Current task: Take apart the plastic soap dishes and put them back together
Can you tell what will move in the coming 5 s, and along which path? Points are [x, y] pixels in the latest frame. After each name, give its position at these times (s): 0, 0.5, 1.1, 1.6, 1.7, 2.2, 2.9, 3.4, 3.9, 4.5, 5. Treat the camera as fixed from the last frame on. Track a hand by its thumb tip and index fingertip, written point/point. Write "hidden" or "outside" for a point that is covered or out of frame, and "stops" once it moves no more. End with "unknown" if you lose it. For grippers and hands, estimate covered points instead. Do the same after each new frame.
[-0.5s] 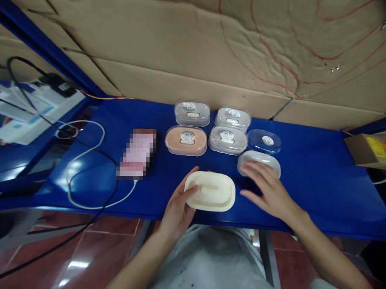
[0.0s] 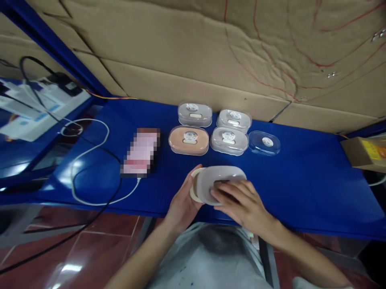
clear soap dish lid: [264, 143] [264, 143] [254, 168] [215, 188] [215, 188] [215, 186] [245, 167] [252, 166] [265, 163] [258, 158] [278, 138]
gray slotted soap dish tray: [221, 185] [213, 185] [215, 186] [213, 190] [213, 190] [215, 189] [244, 169] [251, 167] [265, 164] [257, 160] [277, 140]
cream soap dish base: [208, 187] [214, 184] [215, 186] [215, 187] [215, 187] [214, 189] [244, 169] hidden hidden hidden hidden
clear soap dish lid: [189, 139] [189, 139] [189, 139] [189, 139] [189, 139] [189, 139] [190, 141] [200, 200] [204, 178] [204, 180] [234, 174]
peach slotted soap dish tray: [189, 140] [189, 140] [189, 140] [189, 140] [189, 140] [189, 140] [190, 143] [200, 202] [204, 180] [204, 182] [233, 176]
cream soap dish base: [190, 141] [190, 141] [190, 141] [190, 141] [190, 141] [190, 141] [190, 143] hidden hidden hidden [231, 176]
clear soap dish lid: [229, 140] [229, 140] [229, 140] [229, 140] [229, 140] [229, 140] [229, 140] [229, 140] [228, 140] [200, 140] [200, 140]
gray slotted soap dish tray: [229, 142] [229, 142] [229, 142] [229, 142] [229, 142] [229, 142] [229, 142] [229, 142] [228, 142] [200, 141] [200, 141]
cream soap dish base: [229, 142] [229, 142] [229, 142] [229, 142] [229, 142] [229, 142] [229, 142] [229, 142] [229, 141] [206, 139] [206, 139]
left hand: [193, 175]/[200, 167] [201, 182]/[200, 167] [201, 181]/[203, 168] [200, 181]/[205, 169] [200, 181]/[205, 168] [196, 176]/[202, 167] [196, 156]/[197, 137] [192, 216]/[205, 186] [204, 194]/[203, 171] [196, 195]/[197, 167] [225, 191]/[218, 163]
right hand: [220, 204]/[211, 191] [240, 173]/[240, 150] [251, 181]/[252, 160] [218, 209]/[208, 189] [218, 210]/[207, 190] [217, 209]/[210, 190] [246, 183]/[242, 167] [240, 184]/[232, 175] [238, 172]/[227, 157] [222, 175]/[215, 157] [259, 163]/[255, 146]

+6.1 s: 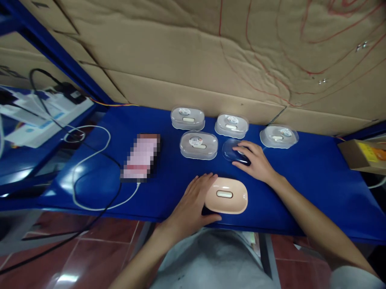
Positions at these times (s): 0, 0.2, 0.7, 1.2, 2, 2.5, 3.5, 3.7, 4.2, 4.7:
peach slotted soap dish tray: [226, 196] [226, 193] [231, 191] [238, 173] [240, 170] [240, 170] [240, 170] [240, 170] [235, 174] [238, 173]
cream soap dish base: [225, 194] [225, 193] [228, 204] [237, 214] [237, 204] [241, 209] stops
clear soap dish lid: [198, 144] [198, 144] [198, 144] [198, 144] [194, 172] [191, 176] [194, 141] stops
gray slotted soap dish tray: [198, 145] [198, 145] [198, 145] [198, 145] [194, 173] [188, 188] [191, 167] stops
cream soap dish base: [200, 146] [200, 146] [200, 146] [200, 146] [194, 174] [187, 189] [188, 211] [187, 206] [188, 202] [187, 202]
left hand: [219, 214]/[216, 176] [218, 211]/[211, 172] [220, 214]/[215, 178] [226, 227]/[227, 209] [190, 185]/[194, 171] [185, 203]/[170, 172] [181, 224]/[186, 206] [175, 222]/[184, 203] [187, 210]/[191, 196] [158, 171]/[150, 154]
right hand: [234, 163]/[233, 149] [232, 175]/[227, 154] [233, 209]/[225, 181] [237, 187]/[234, 169] [232, 203]/[224, 188] [201, 194]/[189, 167] [191, 187]/[185, 159] [192, 187]/[186, 159] [245, 181]/[237, 172] [245, 178]/[238, 173]

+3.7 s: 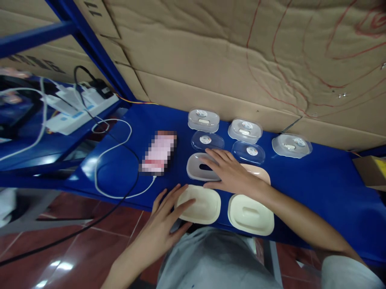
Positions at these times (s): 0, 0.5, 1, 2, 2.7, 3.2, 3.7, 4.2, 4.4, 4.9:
peach slotted soap dish tray: [253, 175] [248, 178] [251, 177] [251, 177] [251, 177] [251, 177] [259, 180] [252, 209] [252, 209] [249, 213]
cream soap dish base: [198, 204] [200, 201] [198, 201] [201, 201] [212, 205] [208, 197] stops
left hand: [186, 219]/[195, 201] [198, 208]/[205, 194] [173, 167]/[168, 151] [193, 217]/[199, 192] [205, 221]/[210, 193] [198, 213]/[204, 191] [235, 223]/[237, 216] [218, 203]/[224, 190] [209, 184]/[213, 164] [227, 224]/[238, 196]
right hand: [204, 186]/[200, 159] [257, 185]/[250, 176] [257, 183]/[250, 177] [248, 230]/[243, 211] [247, 230]/[248, 210] [254, 226]/[254, 201] [266, 204]/[257, 194] [257, 231]/[252, 225] [256, 231]/[251, 224] [250, 233]/[245, 224]

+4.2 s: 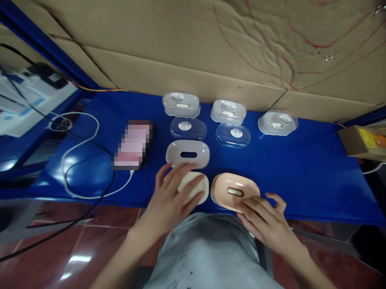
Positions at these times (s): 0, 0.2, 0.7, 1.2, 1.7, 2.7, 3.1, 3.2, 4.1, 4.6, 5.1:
clear soap dish lid: [233, 135] [233, 135] [233, 135] [233, 135] [233, 135] [223, 159] [219, 159] [219, 160] [242, 162] [272, 147] [272, 147]
peach slotted soap dish tray: [236, 192] [235, 191] [234, 195] [245, 188] [229, 183] [220, 161] [216, 160] [217, 161] [240, 163] [271, 148] [271, 148]
cream soap dish base: [234, 193] [234, 193] [233, 195] [246, 188] [229, 182] [220, 160] [217, 160] [218, 161] [240, 163] [255, 156] [269, 149]
gray slotted soap dish tray: [188, 154] [188, 154] [188, 154] [188, 154] [188, 154] [188, 154] [188, 154] [188, 154] [188, 154] [188, 154] [194, 150]
cream soap dish base: [188, 188] [188, 188] [188, 188] [188, 188] [188, 188] [188, 188] [188, 188] [188, 188] [188, 188] [188, 188] [178, 181]
left hand: [200, 189]/[205, 176] [192, 172]/[194, 151] [212, 209]/[221, 181] [216, 217]/[212, 182] [210, 180]/[214, 170] [197, 158]/[211, 150] [198, 160]/[204, 148] [198, 162]/[204, 149] [214, 189]/[208, 157] [175, 205]/[177, 168] [181, 196]/[173, 159]
right hand: [242, 211]/[236, 206] [241, 211]/[235, 205] [236, 214]/[231, 206] [251, 207]/[249, 202] [243, 158]/[243, 136] [236, 177]/[234, 155] [232, 179]/[231, 154] [232, 180]/[231, 156] [246, 178]/[245, 155] [243, 166]/[241, 145] [214, 169]/[205, 159]

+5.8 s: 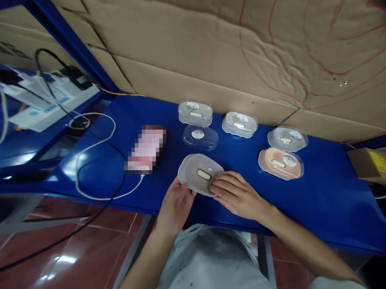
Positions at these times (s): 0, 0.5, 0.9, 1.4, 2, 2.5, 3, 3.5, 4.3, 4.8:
clear soap dish lid: [200, 137] [200, 137] [202, 170] [212, 178] [212, 183] [210, 184] [234, 179] [266, 177] [298, 184] [298, 184]
gray slotted soap dish tray: [201, 174] [179, 167] [198, 173] [208, 180] [207, 184] [206, 184] [232, 180] [264, 179] [294, 185] [294, 185]
cream soap dish base: [203, 175] [178, 168] [199, 174] [211, 182] [208, 183] [208, 183] hidden hidden [292, 185] [292, 185]
clear soap dish lid: [195, 112] [195, 112] [195, 112] [195, 112] [195, 112] [195, 112] [195, 112] [195, 112] [206, 182] [200, 180]
gray slotted soap dish tray: [195, 115] [195, 115] [195, 115] [195, 115] [195, 115] [195, 115] [195, 115] [195, 115] [206, 184] [199, 185]
cream soap dish base: [195, 115] [195, 115] [195, 115] [195, 115] [195, 115] [195, 115] [195, 115] [195, 115] [205, 183] [199, 184]
left hand: [191, 180]/[190, 163] [163, 170]/[170, 159] [183, 176]/[190, 163] [198, 189]/[198, 169] [211, 199]/[197, 173] [210, 204]/[198, 177] [201, 187]/[186, 166] [209, 141]/[212, 123] [202, 201]/[210, 167] [194, 201]/[183, 161]
right hand: [218, 196]/[206, 190] [203, 152]/[201, 131] [217, 185]/[218, 157] [218, 198]/[221, 171] [215, 203]/[222, 178] [215, 202]/[222, 182] [237, 195]/[237, 172] [243, 180]/[240, 176] [220, 201]/[212, 176] [218, 192]/[213, 171]

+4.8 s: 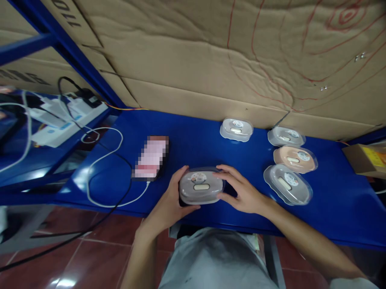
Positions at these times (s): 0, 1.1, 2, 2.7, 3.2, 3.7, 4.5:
clear soap dish lid: [202, 183] [204, 140] stops
gray slotted soap dish tray: [201, 188] [202, 182] [199, 161] stops
cream soap dish base: [201, 188] [202, 184] [197, 203] [185, 192] stops
clear soap dish lid: [236, 128] [236, 128] [238, 130] [233, 172] [240, 152] [238, 149] [238, 149]
gray slotted soap dish tray: [236, 131] [236, 131] [237, 132] [227, 181] [215, 190] [221, 195] [238, 175]
cream soap dish base: [236, 131] [236, 131] hidden hidden [213, 189] [220, 194] [220, 203]
left hand: [198, 204]/[185, 167] [196, 198]/[180, 167] [201, 216]/[211, 190] [236, 198]/[201, 156] [209, 205]/[197, 172] [214, 207]/[197, 171] [224, 219]/[203, 182]
right hand: [220, 194]/[214, 174] [211, 197]/[203, 182] [232, 141]/[232, 125] [246, 200]/[233, 157] [232, 160]/[236, 146] [235, 210]/[217, 169] [245, 185]/[237, 163]

